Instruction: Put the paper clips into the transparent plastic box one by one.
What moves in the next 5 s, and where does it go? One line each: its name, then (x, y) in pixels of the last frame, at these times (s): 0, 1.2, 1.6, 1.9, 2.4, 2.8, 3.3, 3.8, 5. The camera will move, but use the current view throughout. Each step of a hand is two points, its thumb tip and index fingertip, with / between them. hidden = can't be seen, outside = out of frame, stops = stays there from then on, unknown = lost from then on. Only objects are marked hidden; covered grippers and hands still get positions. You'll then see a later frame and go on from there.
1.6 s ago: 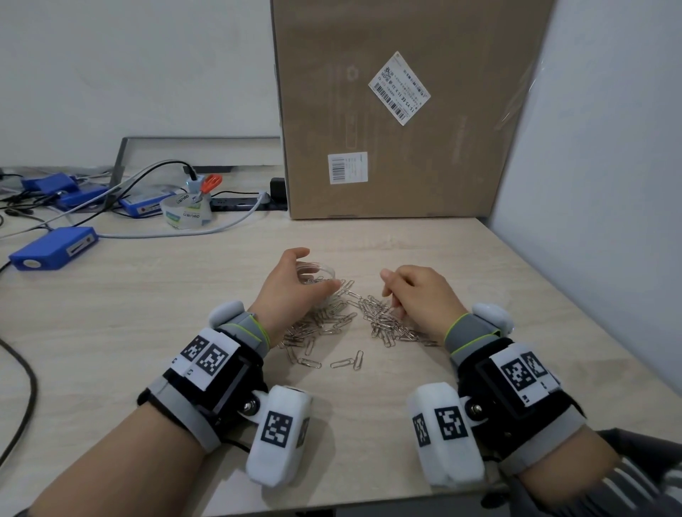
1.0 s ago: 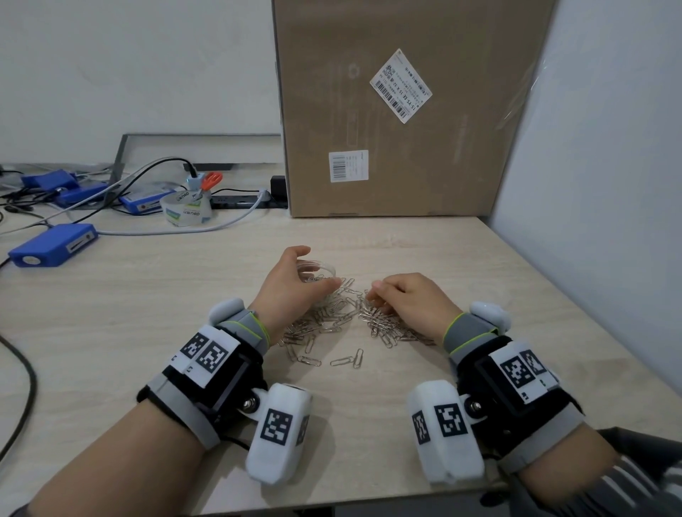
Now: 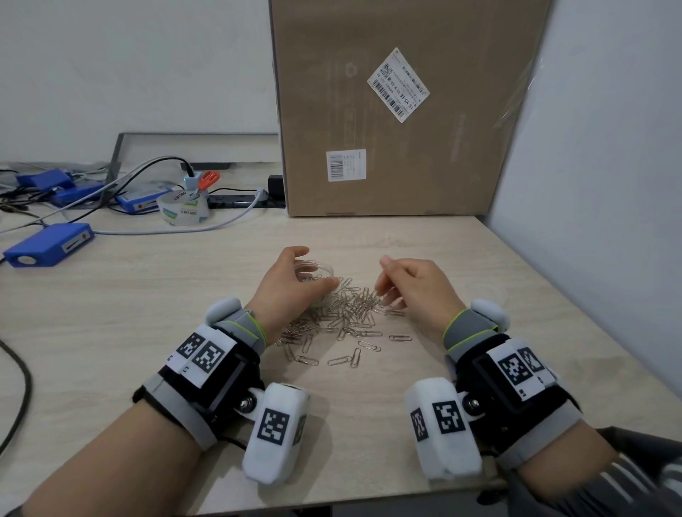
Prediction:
transparent plastic box: (317, 274) (317, 274) (317, 274) (317, 273) (318, 274) (318, 274) (336, 284) (346, 299) (317, 267)
pile of silver paper clips: (339, 312) (336, 315) (333, 315) (333, 316) (327, 319) (333, 324) (333, 324) (333, 324) (321, 317)
small bunch of paper clips: hidden hidden hidden hidden hidden (370, 295) (361, 254) (339, 288) hidden
left hand: (336, 276)/(309, 246) (337, 276)/(309, 246) (338, 276)/(310, 246) (339, 276)/(311, 246) (340, 277)/(312, 247) (340, 277)/(312, 247) (365, 298)/(339, 255) (368, 318)/(364, 272) (338, 269)/(311, 240)
right hand: (383, 256)/(379, 290) (378, 276)/(372, 297) (346, 308)/(354, 279) (346, 339)/(344, 295) (356, 311)/(357, 306) (367, 294)/(367, 293) (365, 261)/(370, 256) (345, 288)/(342, 283) (321, 340)/(329, 287)

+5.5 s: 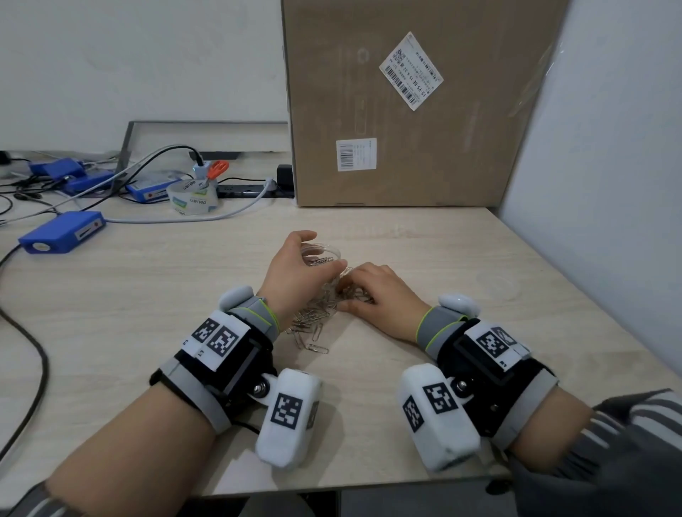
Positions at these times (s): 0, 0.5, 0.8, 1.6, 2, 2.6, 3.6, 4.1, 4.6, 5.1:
transparent plastic box: (322, 257) (321, 258) (323, 260) (349, 280) (340, 278) (337, 271) (312, 250) stops
small bunch of paper clips: hidden hidden (355, 277) (347, 261) (339, 272) hidden hidden hidden hidden hidden
left hand: (343, 257)/(316, 230) (344, 260)/(317, 233) (345, 263)/(320, 236) (371, 298)/(367, 260) (361, 290)/(361, 255) (357, 271)/(355, 247) (333, 244)/(312, 226) stops
right hand: (335, 305)/(337, 292) (351, 287)/(351, 285) (358, 280)/(358, 280) (345, 254)/(345, 252) (339, 269)/(339, 269) (347, 252)/(339, 255) (348, 267)/(355, 267) (346, 270)/(353, 298) (333, 326)/(335, 279) (332, 297)/(344, 289)

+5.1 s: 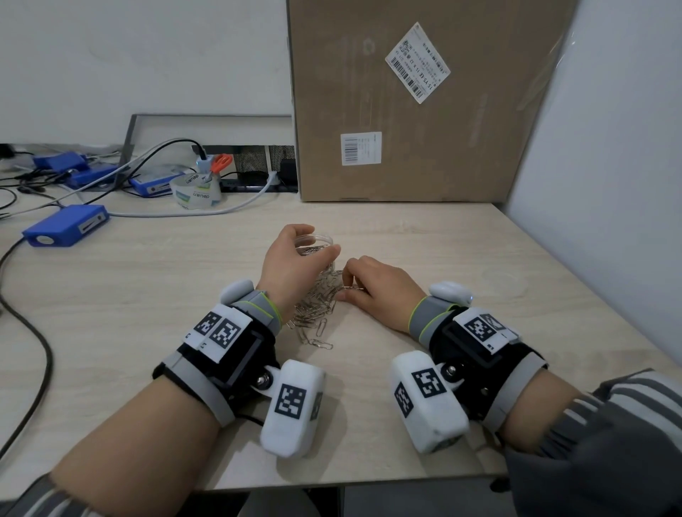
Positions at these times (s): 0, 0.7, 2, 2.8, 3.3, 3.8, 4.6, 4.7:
transparent plastic box: (315, 248) (319, 252) (342, 265) (296, 240) (294, 240) (290, 241) (294, 247) (296, 248)
pile of silver paper clips: (322, 296) (327, 306) (327, 306) (309, 303) (334, 281) (351, 278) (346, 283) (348, 284)
left hand: (336, 242)/(314, 225) (341, 248)/(320, 229) (368, 276)/(357, 242) (317, 221)/(293, 211) (303, 218)/(288, 213) (300, 220)/(286, 215) (309, 228)/(293, 221) (311, 229)/(295, 222)
right hand: (336, 293)/(348, 285) (357, 260)/(367, 263) (348, 246)/(340, 249) (305, 315)/(307, 277) (300, 310)/(281, 297) (297, 320)/(277, 310) (326, 295)/(331, 276) (330, 301)/(338, 278)

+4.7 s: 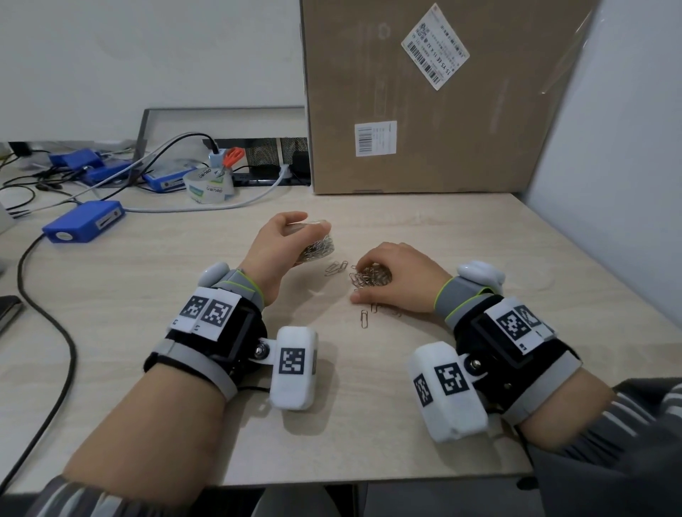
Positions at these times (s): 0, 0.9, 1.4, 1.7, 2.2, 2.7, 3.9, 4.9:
transparent plastic box: (313, 241) (335, 258) (359, 269) (354, 261) (338, 256) (337, 256) (346, 258) (332, 253)
pile of silver paper clips: (370, 277) (390, 292) (390, 292) (390, 292) (390, 292) (384, 282) (387, 291) (387, 291)
left hand: (329, 221)/(311, 214) (357, 254)/(342, 234) (381, 274)/(373, 250) (374, 263)/(363, 237) (359, 247)/(339, 229) (358, 248)/(338, 229) (372, 257)/(349, 229) (354, 244)/(330, 227)
right hand: (348, 295)/(355, 271) (377, 244)/(377, 237) (358, 247)/(352, 239) (365, 229)/(356, 231) (381, 242)/(396, 286) (365, 291)/(374, 267) (395, 211)/(388, 235) (387, 232)/(384, 264)

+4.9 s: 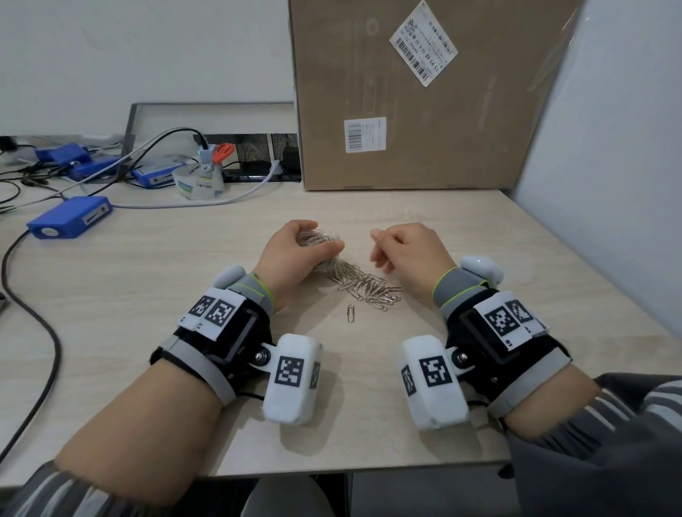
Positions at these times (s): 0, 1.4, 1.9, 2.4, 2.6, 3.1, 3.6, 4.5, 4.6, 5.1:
transparent plastic box: (320, 248) (317, 243) (322, 251) (358, 269) (356, 268) (334, 242) (314, 240) stops
pile of silver paper clips: (365, 286) (334, 273) (387, 293) (387, 293) (387, 293) (387, 293) (348, 276) (331, 271) stops
left hand: (342, 240)/(318, 222) (341, 237)/(313, 221) (346, 244)/(322, 226) (378, 277)/(367, 243) (373, 274)/(364, 239) (356, 242)/(327, 211) (337, 229)/(303, 211) (335, 227)/(302, 212) (336, 229)/(303, 212) (341, 231)/(309, 214)
right hand: (373, 227)/(371, 259) (349, 278)/(351, 270) (362, 257)/(362, 258) (352, 228)/(353, 226) (347, 238)/(344, 236) (397, 204)/(391, 245) (358, 235)/(356, 241) (343, 269)/(351, 266) stops

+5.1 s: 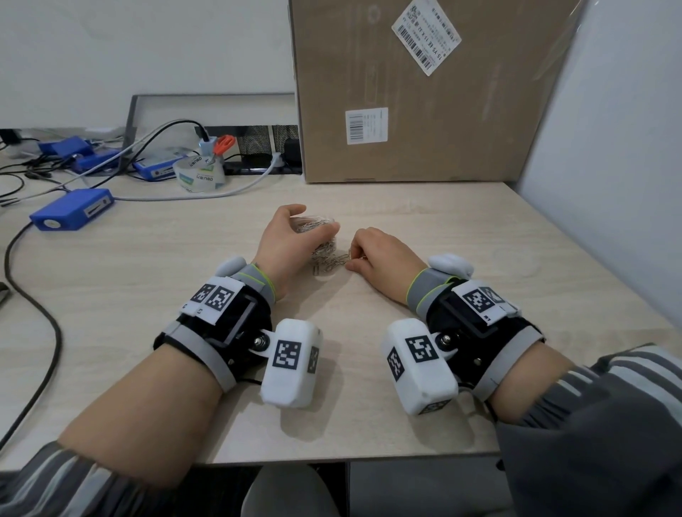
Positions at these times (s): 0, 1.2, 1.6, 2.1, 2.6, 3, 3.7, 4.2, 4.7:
transparent plastic box: (313, 232) (360, 260) (344, 245) (305, 226) (310, 227) stops
pile of silver paper clips: (331, 262) (382, 282) (382, 282) (335, 260) (329, 261) (364, 271) (344, 263) stops
left hand: (339, 222)/(308, 206) (383, 270)/(366, 226) (369, 250)/(345, 209) (328, 212)/(293, 198) (334, 217)/(302, 202) (335, 218)/(304, 203) stops
right hand: (346, 260)/(353, 256) (362, 200)/(370, 203) (346, 218)/(341, 225) (334, 271)/(342, 255) (338, 259)/(356, 259) (376, 214)/(382, 248) (374, 220)/(374, 241) (369, 240)/(370, 247) (340, 283)/(349, 245)

